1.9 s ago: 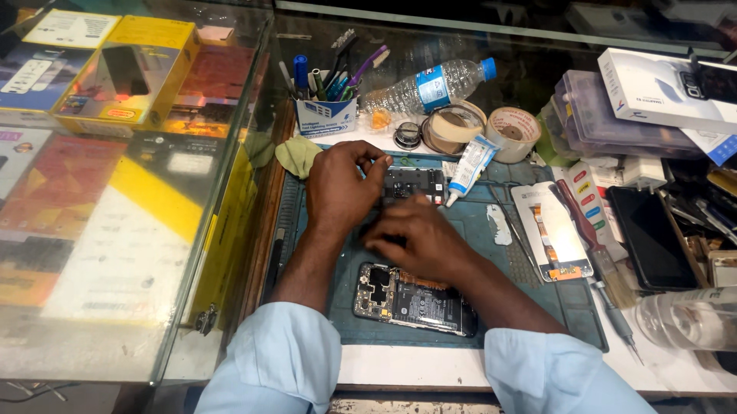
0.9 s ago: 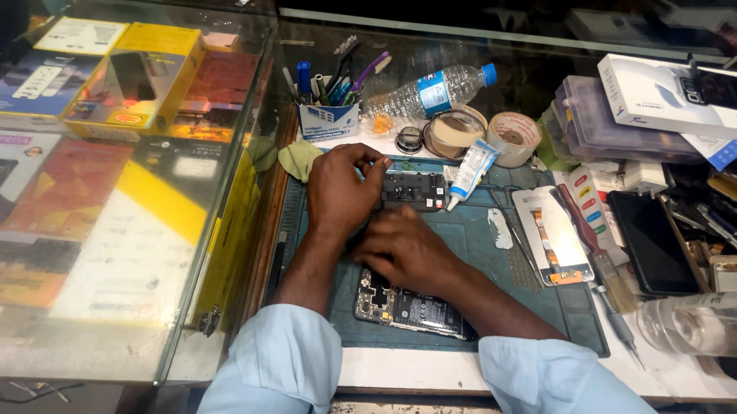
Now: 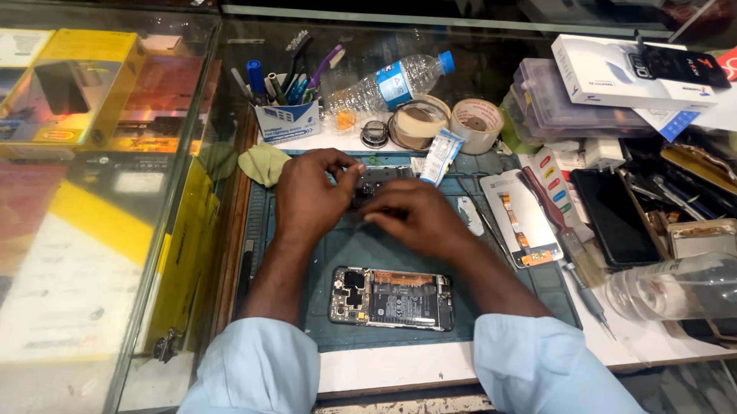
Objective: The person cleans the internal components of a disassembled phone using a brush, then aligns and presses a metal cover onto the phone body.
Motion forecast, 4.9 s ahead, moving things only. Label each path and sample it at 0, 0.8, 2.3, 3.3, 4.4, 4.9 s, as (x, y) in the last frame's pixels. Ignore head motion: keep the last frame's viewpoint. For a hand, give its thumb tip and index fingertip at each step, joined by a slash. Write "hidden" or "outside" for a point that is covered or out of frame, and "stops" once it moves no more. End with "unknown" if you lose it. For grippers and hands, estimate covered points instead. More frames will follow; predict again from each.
left hand: (360, 168)/(353, 167) (388, 206)/(374, 200) (344, 147)/(333, 159) (339, 145)/(331, 158) (343, 147)/(333, 160) (394, 213)/(384, 206)
right hand: (369, 221)/(364, 213) (410, 210)/(405, 199) (358, 237)/(356, 229) (327, 264)/(323, 257) (345, 235)/(342, 227) (433, 231)/(424, 224)

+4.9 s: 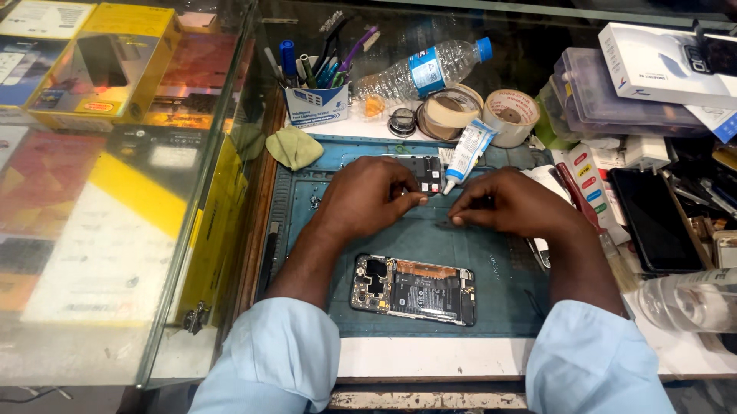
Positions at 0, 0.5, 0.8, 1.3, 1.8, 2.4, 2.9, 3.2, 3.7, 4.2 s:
red-handled brush: (594, 223) (594, 223) (579, 193) (580, 138) (383, 207) (447, 172) (443, 175) (452, 164) (455, 163) (461, 167)
left hand: (422, 203)/(412, 195) (421, 203)/(413, 197) (424, 204)/(412, 198) (364, 122)/(356, 131) (336, 106)/(333, 119) (338, 106)/(334, 119) (347, 109)/(341, 124) (350, 112)/(344, 128) (355, 119)/(350, 130) (354, 120)/(349, 129)
right hand: (460, 224)/(451, 217) (547, 198)/(564, 193) (571, 205)/(581, 178) (612, 128)/(647, 98) (410, 204)/(415, 180) (480, 157)/(491, 140) (450, 169)/(462, 145) (468, 149)/(486, 130) (475, 144)/(496, 125) (472, 150)/(497, 124)

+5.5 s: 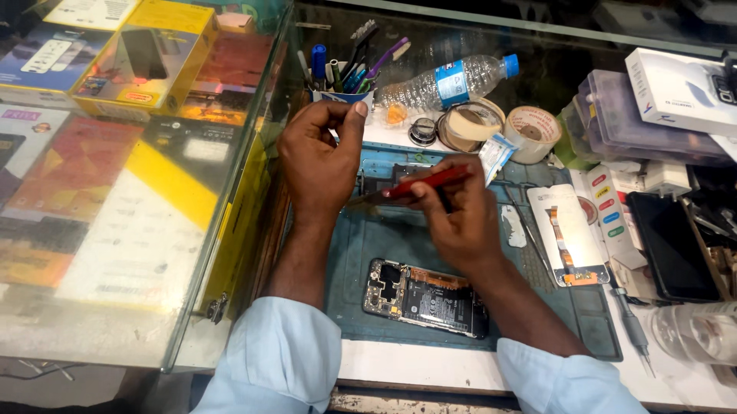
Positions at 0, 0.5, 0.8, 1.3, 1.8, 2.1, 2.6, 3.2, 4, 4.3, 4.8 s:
red-handled brush: (409, 189) (413, 191) (421, 185) (429, 188) (441, 182) (403, 211) (382, 229) (376, 236) (386, 213) (381, 199) (389, 198)
left hand: (360, 104)/(356, 116) (351, 99)/(351, 112) (353, 101)/(352, 117) (368, 106)/(360, 122) (359, 100)/(356, 120) (354, 100)/(361, 113) (324, 92)/(360, 112) (249, 85)/(330, 107) (239, 87)/(326, 104) (254, 92)/(333, 108) (268, 93)/(340, 115)
right hand: (420, 188)/(436, 168) (423, 187)/(443, 168) (434, 181)/(453, 161) (436, 179)/(457, 163) (458, 175)/(481, 157) (423, 201)/(436, 181) (405, 218)/(411, 199) (398, 233)/(403, 215) (409, 213)/(415, 194) (397, 207)/(403, 191) (411, 200)/(417, 183)

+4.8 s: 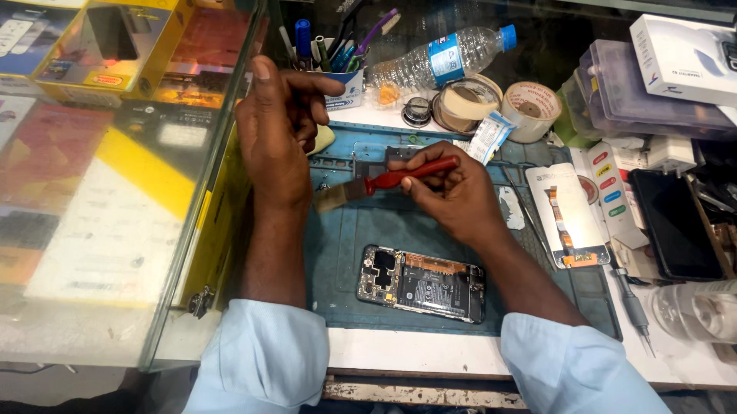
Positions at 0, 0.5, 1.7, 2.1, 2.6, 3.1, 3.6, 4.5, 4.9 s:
red-handled brush: (385, 182) (425, 159) (611, 123) (584, 132) (546, 175) (519, 186) stops
left hand: (251, 69)/(332, 94) (386, 127)/(381, 128) (377, 164)/(371, 154) (410, 176)/(408, 166) (411, 175)/(405, 165) (409, 138)/(404, 132) (302, 67)/(320, 46) (159, 153)/(234, 89) (174, 107)/(235, 141)
right hand: (408, 184)/(414, 166) (441, 163)/(456, 142) (650, 95)/(647, 85) (562, 128)/(567, 98) (524, 186)/(519, 165) (516, 167)/(522, 156) (513, 158)/(520, 150) stops

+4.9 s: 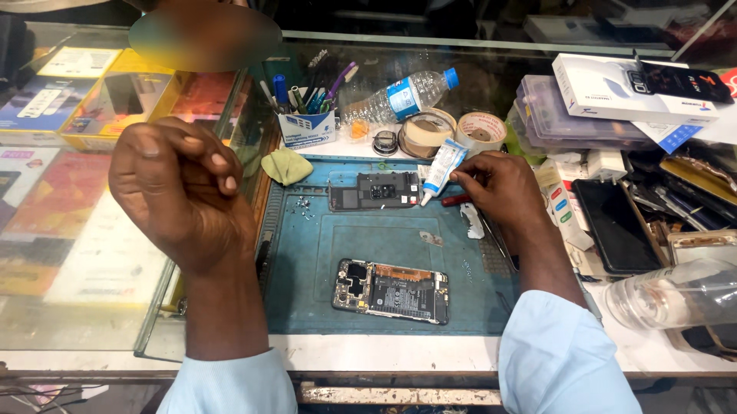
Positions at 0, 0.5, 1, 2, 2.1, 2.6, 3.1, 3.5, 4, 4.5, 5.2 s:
silver metal phone frame cover: hidden hidden hidden hidden hidden hidden outside (152, 206) (365, 164) (394, 179) (399, 213)
left hand: (139, 139)/(192, 166) (160, 139)/(202, 173) (179, 145)/(212, 173) (111, 216)/(180, 153) (107, 227)/(170, 145) (94, 390)/(33, 184) outside (157, 210)/(194, 173) (351, 163)/(383, 168) (373, 166)/(374, 145) (379, 191)/(379, 181)
right hand: (456, 178)/(460, 170) (455, 178)/(459, 169) (453, 175)/(459, 168) (453, 177)/(458, 171) (453, 177)/(458, 172) (452, 177)/(458, 170) (447, 179)/(454, 170) (446, 180)/(451, 171) (447, 187)/(434, 176) (440, 190)/(437, 187) (427, 205)/(426, 194)

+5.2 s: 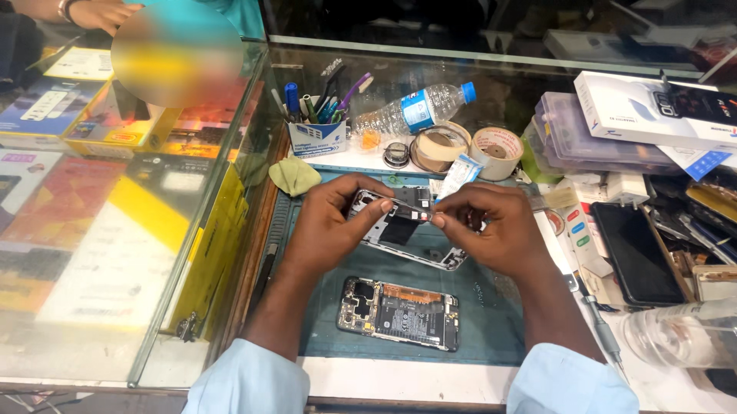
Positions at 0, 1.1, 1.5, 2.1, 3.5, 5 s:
silver metal phone frame cover: (409, 230) (410, 242) (409, 242) (416, 259) (413, 266) (392, 197)
small button with orange flex cable: (412, 209) (408, 218) (407, 213) (405, 229) (399, 235) hidden
left hand: (389, 207)/(389, 197) (403, 208)/(401, 207) (396, 207)/(396, 198) (388, 211)/(399, 213) (383, 215)/(390, 218) (392, 216)/(373, 146)
right hand: (437, 223)/(437, 212) (417, 226)/(420, 212) (420, 225)/(422, 210) (415, 232)/(409, 218) (406, 234)/(401, 224) (406, 226)/(408, 214)

